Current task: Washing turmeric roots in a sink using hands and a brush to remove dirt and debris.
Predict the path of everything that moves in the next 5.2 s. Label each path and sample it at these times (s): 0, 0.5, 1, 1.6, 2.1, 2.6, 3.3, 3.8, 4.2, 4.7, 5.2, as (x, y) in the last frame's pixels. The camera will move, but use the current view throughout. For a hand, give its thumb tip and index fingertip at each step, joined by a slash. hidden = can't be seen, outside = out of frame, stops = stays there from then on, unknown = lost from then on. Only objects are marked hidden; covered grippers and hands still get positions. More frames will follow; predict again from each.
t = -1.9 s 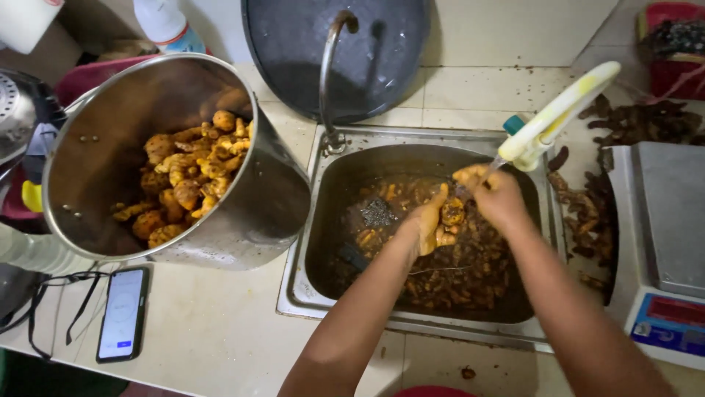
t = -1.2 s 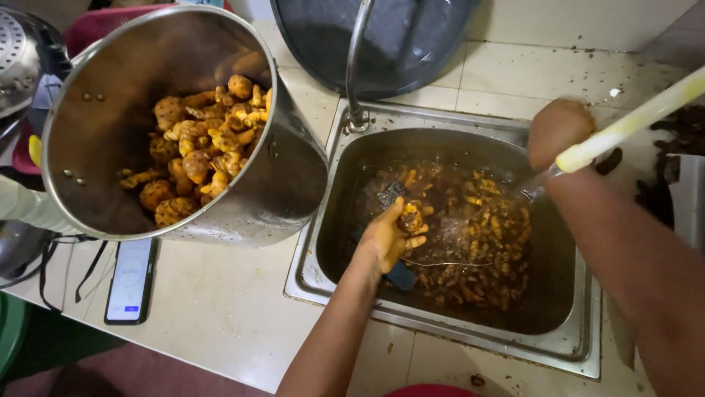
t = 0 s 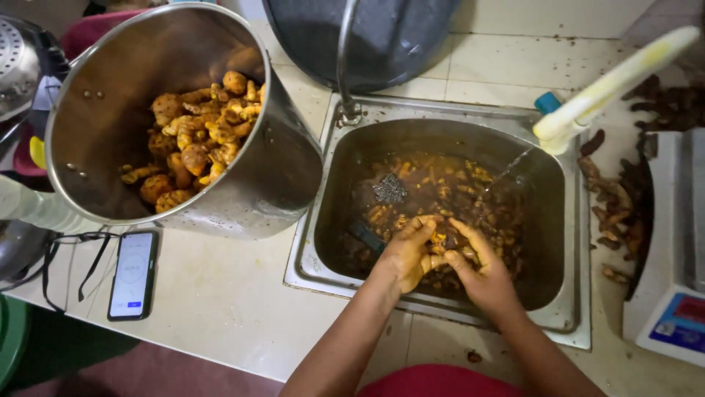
knobbly turmeric root: (443, 239) (462, 258) (503, 259) (494, 255) (494, 251) (486, 240) (476, 228) (478, 222) (473, 224) (478, 223) (484, 221)
blue scrubbing brush: (368, 237) (368, 237) (368, 237) (396, 260) (404, 250) (535, 231) (493, 174) (461, 209) stops
steel wool scourer: (389, 189) (389, 189) (389, 189) (389, 189) (389, 189) (389, 189) (389, 189) (397, 185) (383, 191) (486, 223) (470, 205)
left hand: (430, 221)/(438, 219) (456, 235)/(463, 232) (395, 210)/(397, 207) (392, 244)/(392, 244) (381, 242)/(386, 235) (469, 253)/(471, 224) (448, 214)/(449, 181) (414, 207)/(412, 186) (402, 206)/(391, 192) (495, 230)/(480, 213) (480, 193)/(461, 195)
right hand: (452, 250)/(455, 216) (460, 273)/(469, 245) (505, 265)/(502, 246) (490, 274)/(493, 235) (514, 234)/(492, 230) (474, 228)/(472, 213) (485, 205)/(477, 211) (496, 207)/(473, 208) (487, 209)/(469, 214) (483, 208)/(468, 211) (500, 196)/(481, 201)

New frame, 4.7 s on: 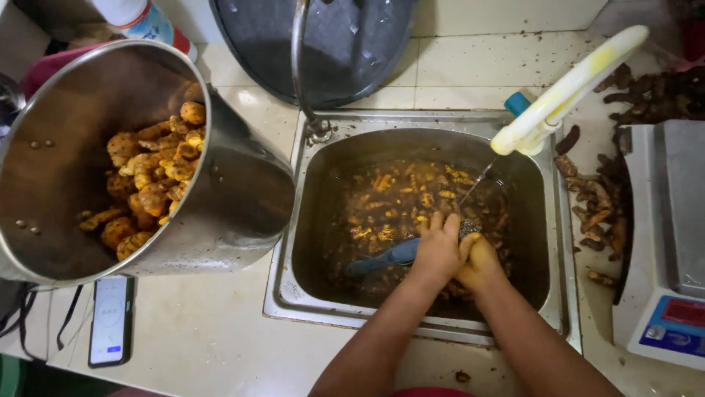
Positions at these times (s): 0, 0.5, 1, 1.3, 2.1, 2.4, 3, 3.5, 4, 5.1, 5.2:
steel wool scourer: (465, 229) (448, 212) (444, 198) (462, 209) (446, 192) (462, 196) (459, 193) (463, 202) (468, 211) (393, 204) (417, 206)
left hand: (474, 236)/(458, 220) (453, 201)/(437, 202) (451, 202)/(436, 198) (468, 217)/(452, 206) (457, 194)/(444, 187) (469, 207)/(452, 199) (467, 203)/(448, 193) (401, 222)/(392, 210) (470, 220)/(456, 211) (407, 209)/(392, 189) (422, 214)/(412, 192)
right hand: (462, 213)/(447, 218) (473, 202)/(455, 209) (474, 205)/(458, 209) (469, 208)/(454, 209) (479, 201)/(458, 202) (472, 209)/(456, 207) (467, 202)/(453, 205) (478, 208)/(466, 212) (465, 214)/(461, 214) (468, 218)/(468, 212) (468, 219)/(468, 212)

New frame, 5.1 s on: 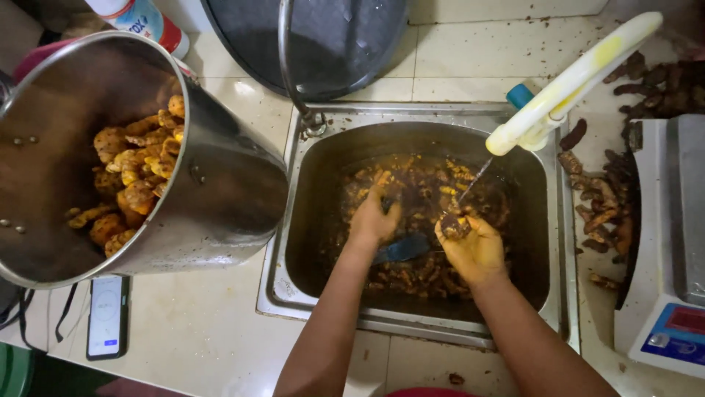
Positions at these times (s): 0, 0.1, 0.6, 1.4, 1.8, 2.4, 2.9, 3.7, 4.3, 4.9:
knobbly turmeric root: (455, 225) (454, 226) (454, 228) (453, 231) (450, 236) (445, 237) (442, 240) (437, 243) (445, 254) (461, 226)
steel wool scourer: (388, 201) (412, 203) (447, 210) (443, 236) (436, 240) (433, 255) (436, 242) (408, 232) (442, 235) (449, 226)
left hand: (403, 206)/(388, 184) (418, 211)/(409, 188) (450, 218)/(441, 203) (447, 246)/(445, 213) (439, 249)/(439, 217) (434, 234)/(438, 229) (441, 259)/(440, 226) (405, 223)/(401, 213) (442, 247)/(430, 232) (403, 215)/(387, 194)
right hand: (466, 216)/(467, 210) (466, 217)/(466, 210) (459, 208)/(442, 219) (458, 216)/(444, 226) (451, 216)/(442, 232) (437, 235)/(434, 230) (440, 217)/(432, 227) (444, 226)/(437, 226) (444, 228)/(435, 240) (468, 207)/(447, 221)

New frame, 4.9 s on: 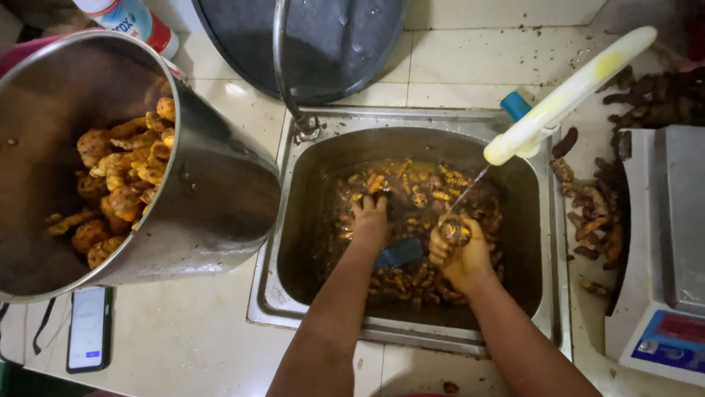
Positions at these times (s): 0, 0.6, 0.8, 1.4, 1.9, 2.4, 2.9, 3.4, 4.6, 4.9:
knobbly turmeric root: (454, 232) hidden hidden hidden hidden (453, 241) hidden hidden hidden (439, 248)
steel wool scourer: (441, 232) (448, 222) (449, 211) (446, 208) (446, 218) (437, 218) (443, 205) (448, 228) (455, 225) (425, 221)
left hand: (395, 219)/(379, 198) (455, 239)/(442, 220) (452, 220)/(434, 196) (449, 217)/(431, 210) (444, 228)/(431, 215) (444, 223)/(438, 202) (449, 216)/(433, 208) (449, 240)/(439, 226) (458, 238)/(449, 222) (438, 208)/(424, 197)
right hand: (461, 212)/(440, 226) (440, 229)/(431, 243) (445, 234)/(438, 245) (445, 243)/(445, 235) (448, 233)/(437, 239) (456, 214)/(434, 224) (449, 230)/(440, 238) (435, 242)/(431, 244) (448, 227)/(443, 231) (434, 226)/(429, 232)

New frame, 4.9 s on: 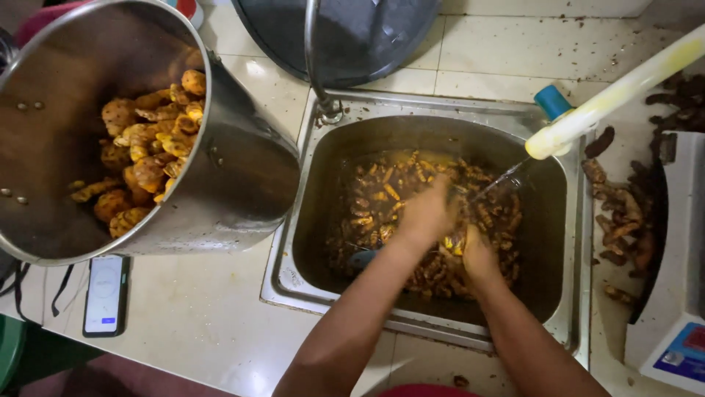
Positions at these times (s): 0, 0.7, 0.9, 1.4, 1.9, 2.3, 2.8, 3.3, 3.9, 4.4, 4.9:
knobbly turmeric root: (455, 241) (474, 231) (472, 230) (463, 224) (456, 229) (457, 222) (471, 221) (479, 226) (483, 225) (486, 224) (476, 219)
blue scrubbing brush: (362, 259) (362, 259) (362, 259) (362, 259) (362, 259) (362, 259) (411, 250) (438, 219) (521, 244) (501, 211) (572, 184)
steel wool scourer: (444, 210) (388, 201) (383, 209) (380, 206) (380, 206) (380, 204) stops
left hand: (459, 200)/(445, 188) (401, 207)/(387, 191) (393, 213)/(378, 197) (389, 211)/(378, 197) (388, 212)/(376, 198) (387, 214)/(375, 199) (404, 224)/(408, 221) (406, 244)/(418, 214) (463, 267)/(473, 230) (431, 250)/(425, 230) (429, 244)/(424, 211)
right hand: (452, 218)/(445, 224) (491, 210)/(462, 221) (496, 212)/(465, 221) (477, 209)/(454, 213) (463, 219)/(446, 216) (452, 230)/(450, 212) (488, 207)/(466, 213) (503, 212)/(474, 223) (482, 224)/(480, 223) (510, 212)/(483, 222) (492, 199)/(466, 214)

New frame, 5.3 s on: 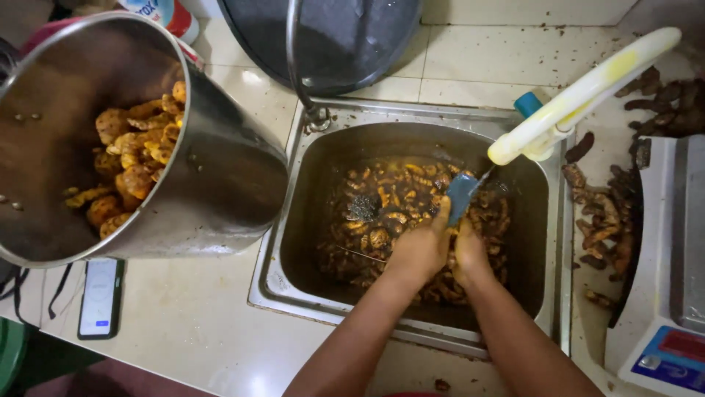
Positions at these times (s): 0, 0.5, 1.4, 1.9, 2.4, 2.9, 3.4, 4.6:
knobbly turmeric root: (454, 234) (445, 229) (456, 229) (440, 231) (465, 222) (460, 222) (456, 222) (454, 224)
blue scrubbing brush: (457, 201) (422, 185) (451, 203) (417, 181) (432, 225) (446, 232) (388, 187) (423, 188)
left hand: (447, 240)/(445, 203) (422, 223)/(415, 190) (443, 247)/(443, 211) (416, 217)/(411, 205) (420, 266)/(423, 229) (438, 273)/(441, 231) (394, 226)/(386, 197) (423, 224)/(417, 192)
right hand: (462, 214)/(447, 225) (457, 209)/(439, 223) (466, 211)/(455, 224) (451, 210)/(436, 225) (478, 199)/(457, 223) (464, 212)/(455, 224) (466, 206)/(446, 212) (462, 205)/(452, 211)

